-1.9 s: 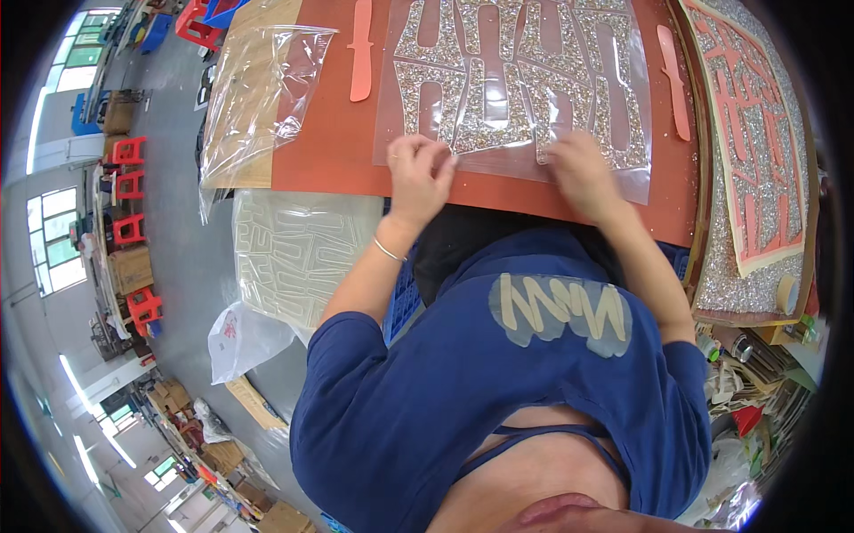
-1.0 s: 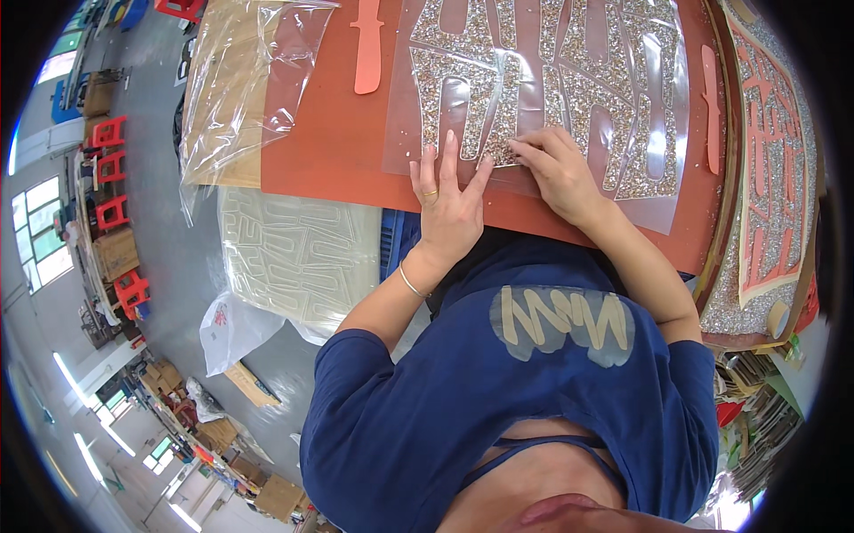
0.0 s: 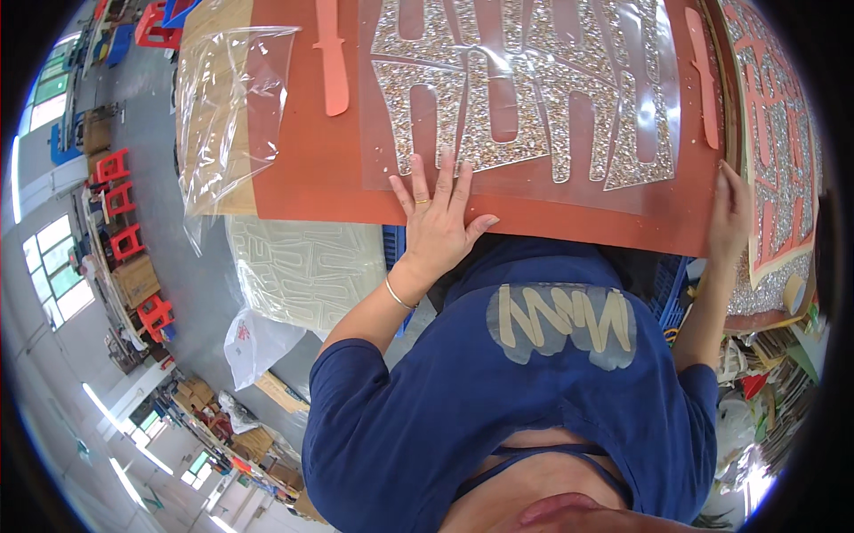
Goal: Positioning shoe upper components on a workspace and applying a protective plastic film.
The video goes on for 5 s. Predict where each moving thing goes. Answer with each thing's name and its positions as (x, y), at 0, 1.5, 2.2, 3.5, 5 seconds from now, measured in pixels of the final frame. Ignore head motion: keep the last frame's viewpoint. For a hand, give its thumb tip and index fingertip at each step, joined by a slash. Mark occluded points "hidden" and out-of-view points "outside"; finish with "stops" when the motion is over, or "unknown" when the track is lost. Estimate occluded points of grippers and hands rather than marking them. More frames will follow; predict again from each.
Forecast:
left hand: (493, 217)/(463, 165) (408, 195)/(393, 182) (414, 193)/(360, 161) (411, 181)/(399, 160) (222, 207)/(223, 207)
right hand: (722, 181)/(724, 162) (749, 209)/(752, 203) (416, 175)/(407, 168) (488, 168)/(471, 144) (681, 150)/(679, 133)

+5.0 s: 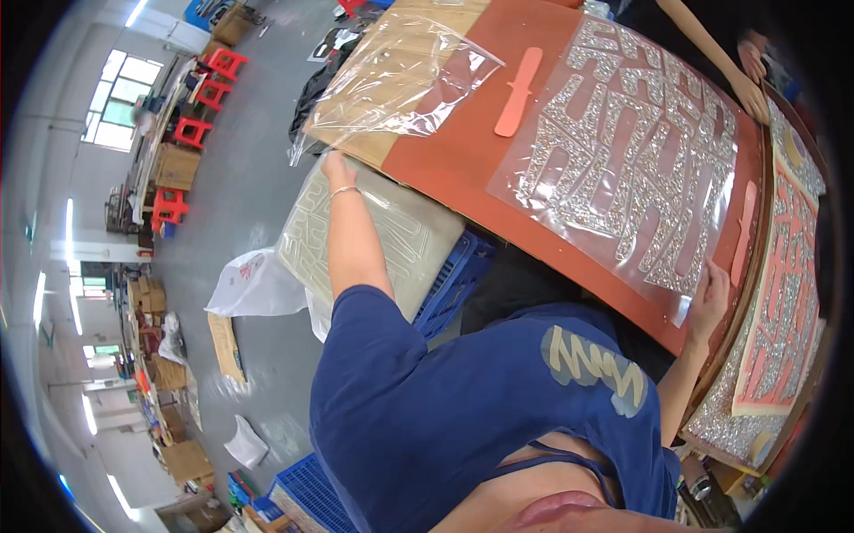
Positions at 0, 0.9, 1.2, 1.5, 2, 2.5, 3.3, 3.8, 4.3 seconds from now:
clear plastic film: (400, 80) (390, 84) (367, 80) (415, 50) (612, 71) (663, 117) (677, 128) (661, 126) (653, 135)
left hand: (339, 146)/(333, 149) (300, 138)/(305, 139) (295, 137)/(304, 134) (342, 146)/(333, 134) (596, 211)/(594, 197) (601, 176)/(607, 176) (570, 121)/(581, 107) (500, 115)/(514, 100) (493, 108)/(509, 100)
right hand: (711, 274)/(713, 261) (622, 226)/(617, 213) (476, 203)/(474, 196) (477, 127)/(457, 131) (702, 178)/(682, 153) (707, 253)/(717, 210) (748, 244)/(742, 237) (749, 221)/(750, 208) (735, 256)/(733, 247)

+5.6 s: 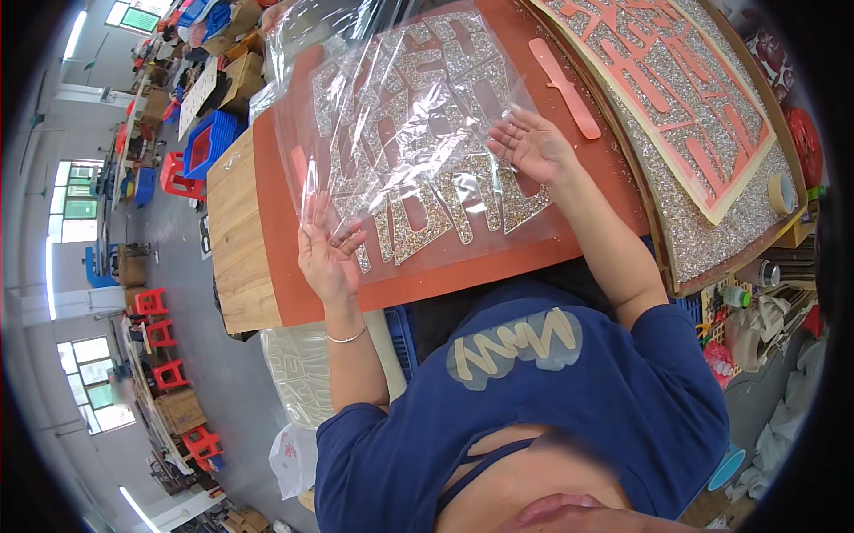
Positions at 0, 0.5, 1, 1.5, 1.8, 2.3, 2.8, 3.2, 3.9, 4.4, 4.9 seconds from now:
clear plastic film: (394, 113) (388, 58) outside outside outside (369, 66) (393, 98) (391, 107) (413, 133) (399, 145) (424, 159)
left hand: (306, 224)/(314, 199) (325, 206)/(316, 196) (362, 17)/(329, 19) (419, 86)/(453, 82) (389, 110)/(395, 107) (359, 176)/(365, 177) (357, 200)/(365, 189) (336, 207)/(345, 193) (334, 250)/(341, 234) (327, 255)/(334, 240) (344, 262)/(351, 247)
right hand: (512, 110)/(509, 117) (503, 102)/(520, 78) (447, 115)/(429, 94) (485, 114)/(494, 73) (501, 95)/(476, 100) (466, 170)/(458, 179) (498, 197)/(496, 202) (511, 190)/(502, 187) (547, 216)/(543, 217) (532, 199)/(518, 194) (560, 199)/(559, 197)

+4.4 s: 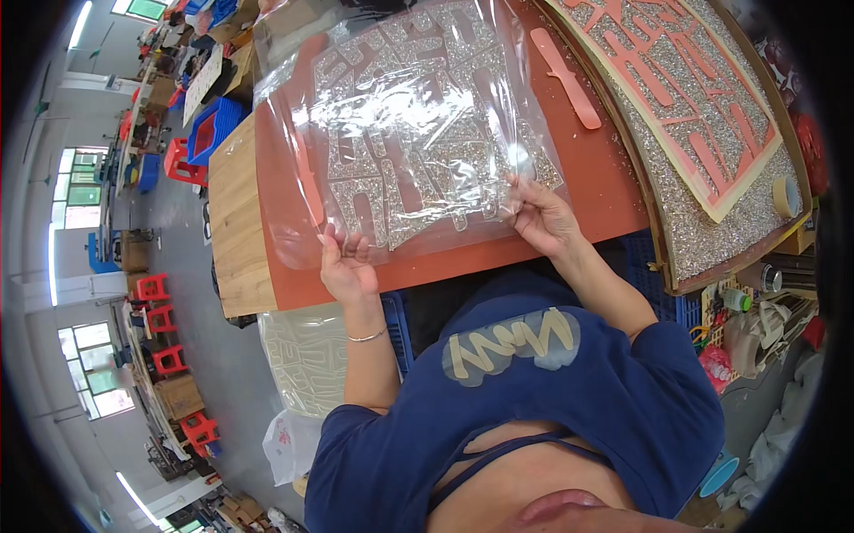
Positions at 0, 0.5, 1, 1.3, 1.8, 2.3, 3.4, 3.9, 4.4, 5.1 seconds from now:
clear plastic film: (394, 131) (417, 147) (423, 133) (422, 132) (400, 138) (408, 148) (417, 159) (420, 159) (411, 161) (386, 142)
left hand: (321, 239)/(328, 224) (337, 247)/(346, 232) (334, 222)/(340, 214) (305, 224)/(327, 221) (310, 217)/(319, 225) (325, 241)/(330, 252) (344, 263)/(347, 274) (344, 260)/(345, 271) (340, 260)/(326, 255) (382, 245)/(338, 224)
right hand: (526, 187)/(513, 182) (555, 189)/(554, 187) (567, 193)/(562, 202) (581, 163)/(575, 177) (571, 159)/(573, 177) (584, 189)/(585, 205) (583, 209)/(586, 219) (571, 208)/(579, 213) (580, 208)/(583, 194) (549, 220)/(567, 166)

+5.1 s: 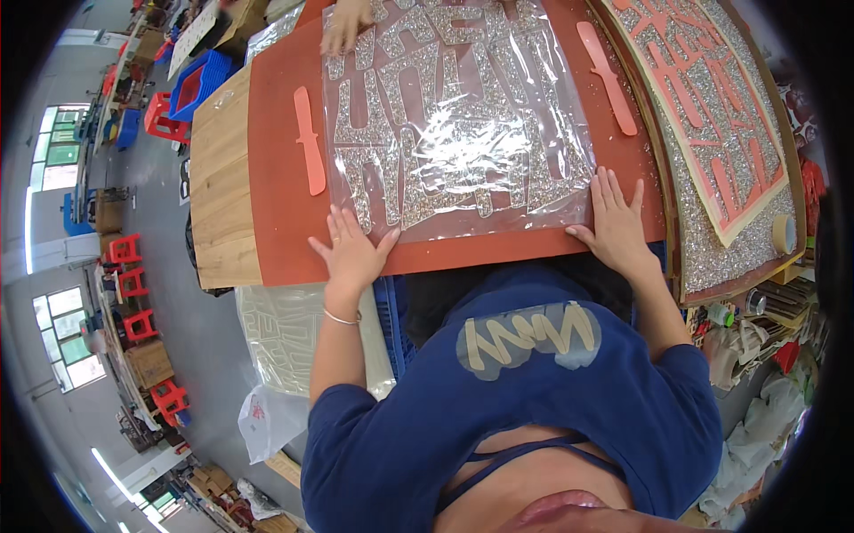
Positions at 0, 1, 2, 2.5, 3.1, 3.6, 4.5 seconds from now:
left hand: (391, 222)/(342, 195) (350, 123)/(327, 114) (374, 293)/(343, 291) (373, 303)/(355, 291) (372, 279)/(345, 280) (389, 294)/(374, 295) (382, 286)/(354, 300)
right hand: (575, 217)/(601, 167) (487, 193)/(472, 155) (604, 179)/(613, 152) (603, 179)/(611, 153) stops

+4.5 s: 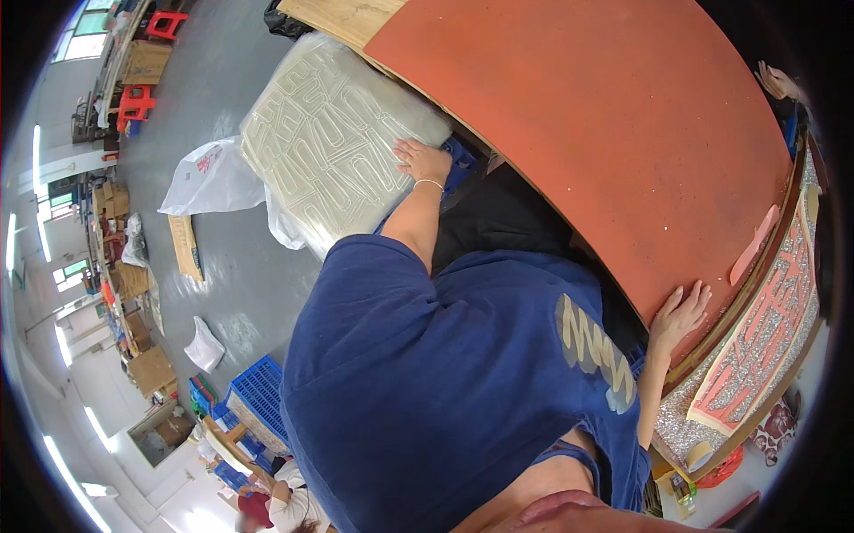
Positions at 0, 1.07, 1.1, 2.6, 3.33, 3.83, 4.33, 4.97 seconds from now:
clear sheet with shoe-upper outlines: (339, 141) (303, 138) (300, 136) (658, 109) (648, 108) stops
left hand: (438, 154)/(401, 141) (364, 163)/(366, 163) (356, 162)/(360, 163) (570, 229)/(603, 203) (583, 161)/(591, 116) (671, 474)/(681, 471) (710, 475)/(723, 457) unknown
right hand: (680, 290)/(701, 280) (402, 193)/(380, 168) (395, 190)/(371, 166) (712, 247)/(710, 233) (711, 203)/(727, 201) (700, 178)/(706, 162) stops

